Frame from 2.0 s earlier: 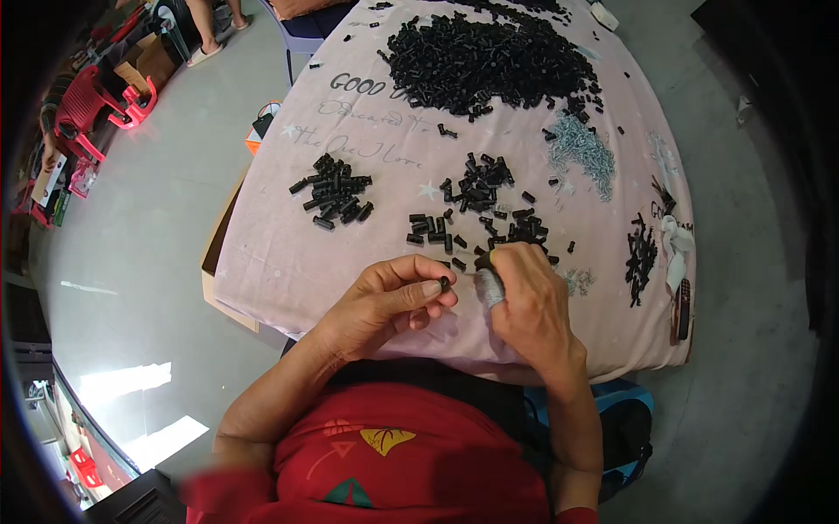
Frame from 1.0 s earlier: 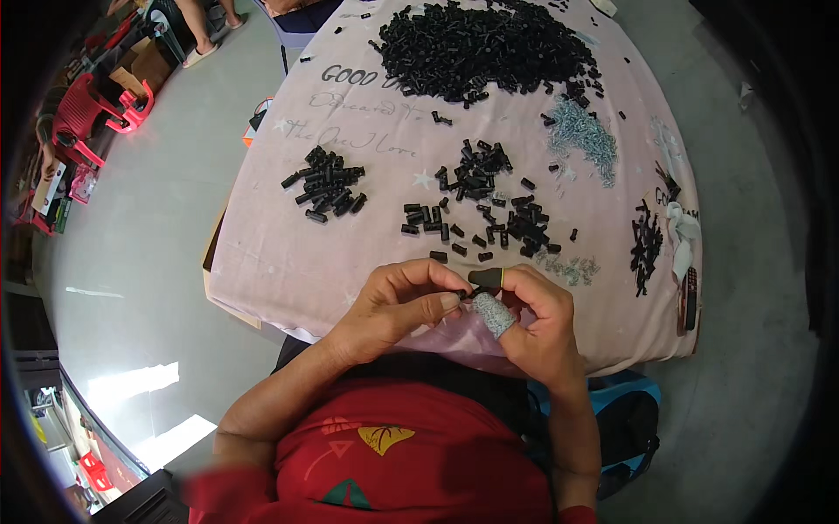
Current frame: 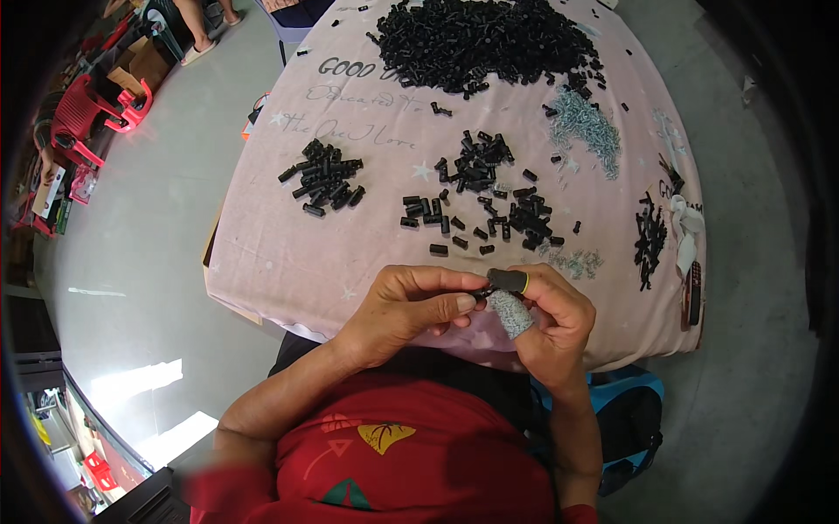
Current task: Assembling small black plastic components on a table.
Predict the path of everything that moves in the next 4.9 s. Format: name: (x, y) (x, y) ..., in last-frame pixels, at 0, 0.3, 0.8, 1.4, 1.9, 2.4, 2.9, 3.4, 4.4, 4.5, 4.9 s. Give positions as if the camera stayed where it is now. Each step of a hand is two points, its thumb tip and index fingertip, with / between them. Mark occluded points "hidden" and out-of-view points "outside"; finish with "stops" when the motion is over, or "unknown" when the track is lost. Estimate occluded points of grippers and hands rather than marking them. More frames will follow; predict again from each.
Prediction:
left hand: (468, 301)/(480, 281) (467, 301)/(480, 284) (468, 305)/(479, 290) (467, 299)/(478, 288) (468, 290)/(480, 285) (464, 279)/(485, 281) (463, 288)/(481, 293) (474, 291)/(484, 306) (389, 234)/(393, 214) (428, 256)/(432, 238) (492, 188)/(494, 181)
right hand: (503, 301)/(497, 276) (503, 300)/(497, 276) (504, 304)/(494, 283) (502, 298)/(492, 276) (482, 313)/(483, 269) (478, 296)/(488, 257) (477, 296)/(481, 264) (477, 298)/(484, 272) (514, 275)/(503, 255) (512, 278)/(501, 259) (531, 255)/(534, 233)

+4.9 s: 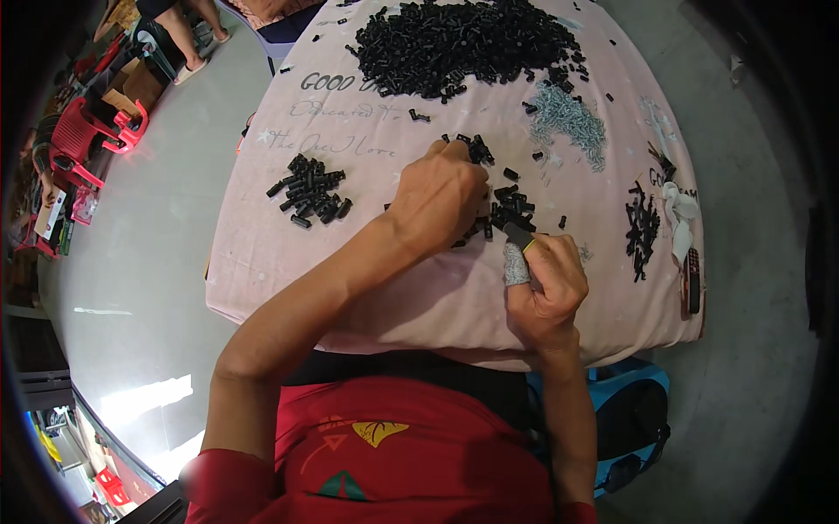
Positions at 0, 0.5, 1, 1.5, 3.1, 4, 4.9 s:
black plastic barrel: hidden hidden hidden hidden (461, 231) (476, 276) (427, 280)
left hand: (476, 190)/(478, 183) (478, 203)/(478, 194) (488, 256)/(486, 256) (446, 247)/(449, 231) (453, 238)/(454, 223) (459, 273)/(472, 263) (413, 281)/(425, 270)
right hand: (517, 254)/(517, 232) (518, 252)/(520, 228) (505, 265)/(507, 245) (500, 255)/(501, 247) (510, 259)/(511, 248) (500, 294)/(496, 275) (504, 269)/(489, 248)

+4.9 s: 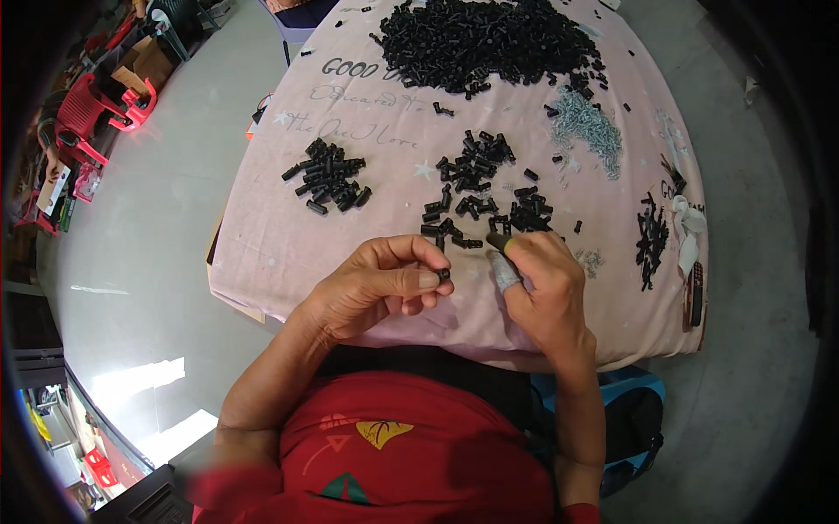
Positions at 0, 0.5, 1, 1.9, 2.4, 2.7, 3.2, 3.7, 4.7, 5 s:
black plastic barrel: (444, 275) (458, 279) (477, 287) (483, 290) (484, 292) (480, 289) (486, 292) (484, 297) (485, 290) (484, 289)
small black plastic plunger: hidden hidden (498, 276) (493, 285) (493, 286) (488, 285) (489, 288) (489, 291) (491, 284) hidden
left hand: (431, 275)/(443, 264) (444, 281)/(458, 270) (465, 290)/(476, 279) (472, 296)/(483, 283) (472, 296)/(483, 285) (472, 292)/(481, 282) (473, 292)/(482, 283) (469, 298)/(480, 289) (472, 285)/(489, 297) (470, 282)/(489, 291)
right hand: (518, 269)/(506, 246) (507, 276)/(494, 251) (502, 289)/(493, 264) (499, 297)/(499, 276) (503, 299)/(502, 278) (498, 298)/(495, 276) (500, 299)/(498, 278) (494, 304)/(492, 281) (474, 300)/(486, 261) (478, 294)/(489, 256)

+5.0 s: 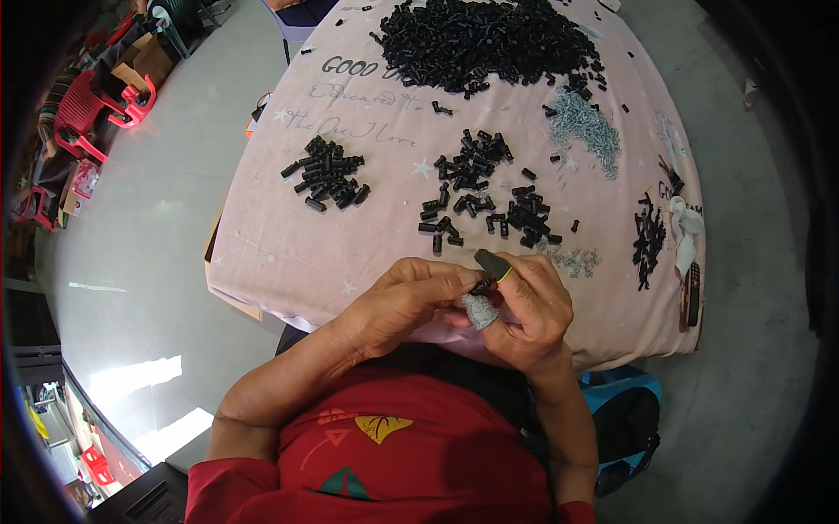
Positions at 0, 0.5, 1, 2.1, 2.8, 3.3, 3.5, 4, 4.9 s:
black plastic barrel: (481, 287) (483, 288) (492, 291) (516, 288) (427, 231) (305, 163) hidden hidden hidden
left hand: (467, 279)/(486, 289) (473, 283)/(491, 289) (474, 285)/(497, 293) (465, 277)/(490, 278) (413, 252)/(416, 235) (322, 196)/(326, 169) (404, 231)/(412, 197) (438, 230)/(454, 217) (461, 195)/(471, 186)
right hand: (475, 292)/(486, 253) (471, 291)/(485, 255) (485, 296)/(497, 260) (495, 295)/(513, 256) (464, 298)/(478, 254) (464, 283)/(474, 263) (481, 273)/(479, 254) (513, 268)/(511, 249) outside

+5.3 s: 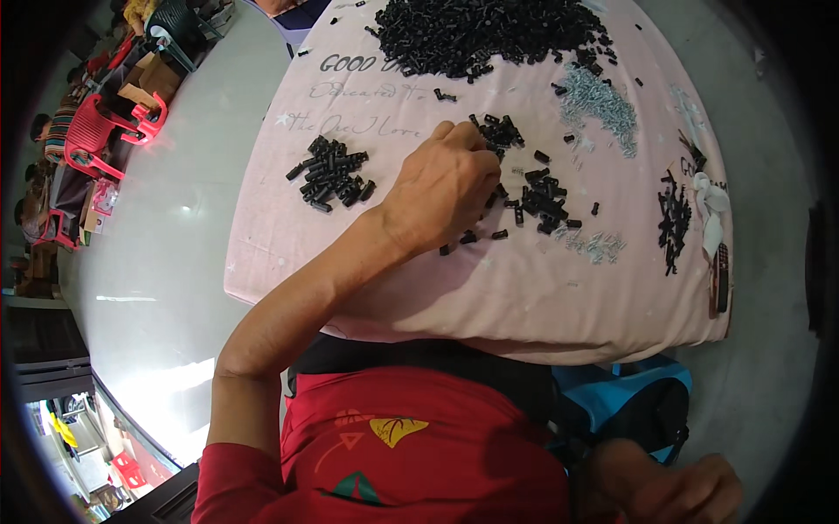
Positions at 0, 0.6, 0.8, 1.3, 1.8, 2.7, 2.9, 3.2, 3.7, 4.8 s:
left hand: (487, 181)/(495, 172) (516, 181)/(525, 163) (517, 186)/(520, 175) (489, 202)/(498, 196) (480, 211)/(484, 205) (489, 247)/(492, 232) (495, 246)/(496, 235) (500, 249)/(495, 242) (500, 258)/(492, 247) (505, 258)/(498, 247)

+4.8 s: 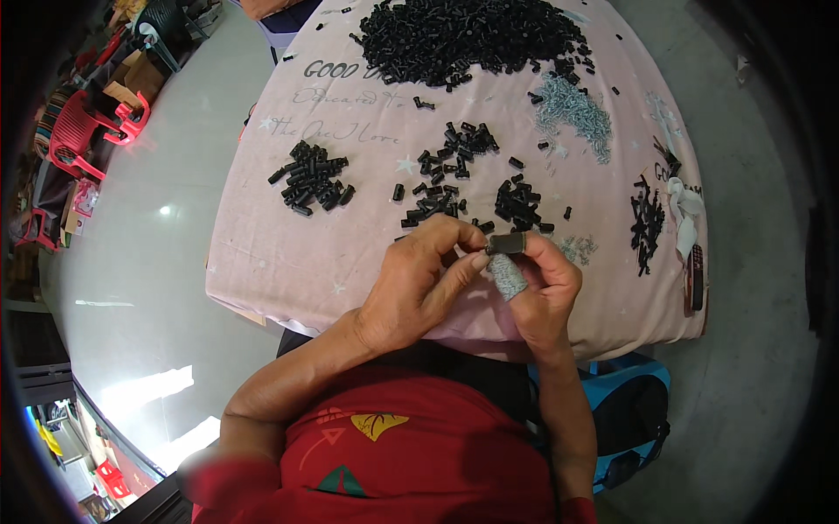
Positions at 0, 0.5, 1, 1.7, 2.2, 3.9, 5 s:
left hand: (479, 260)/(473, 249) (470, 260)/(467, 252) (470, 262)/(470, 257) (477, 264)/(473, 262) (476, 260)/(477, 251) (462, 255)/(456, 261) (441, 246)/(454, 232)

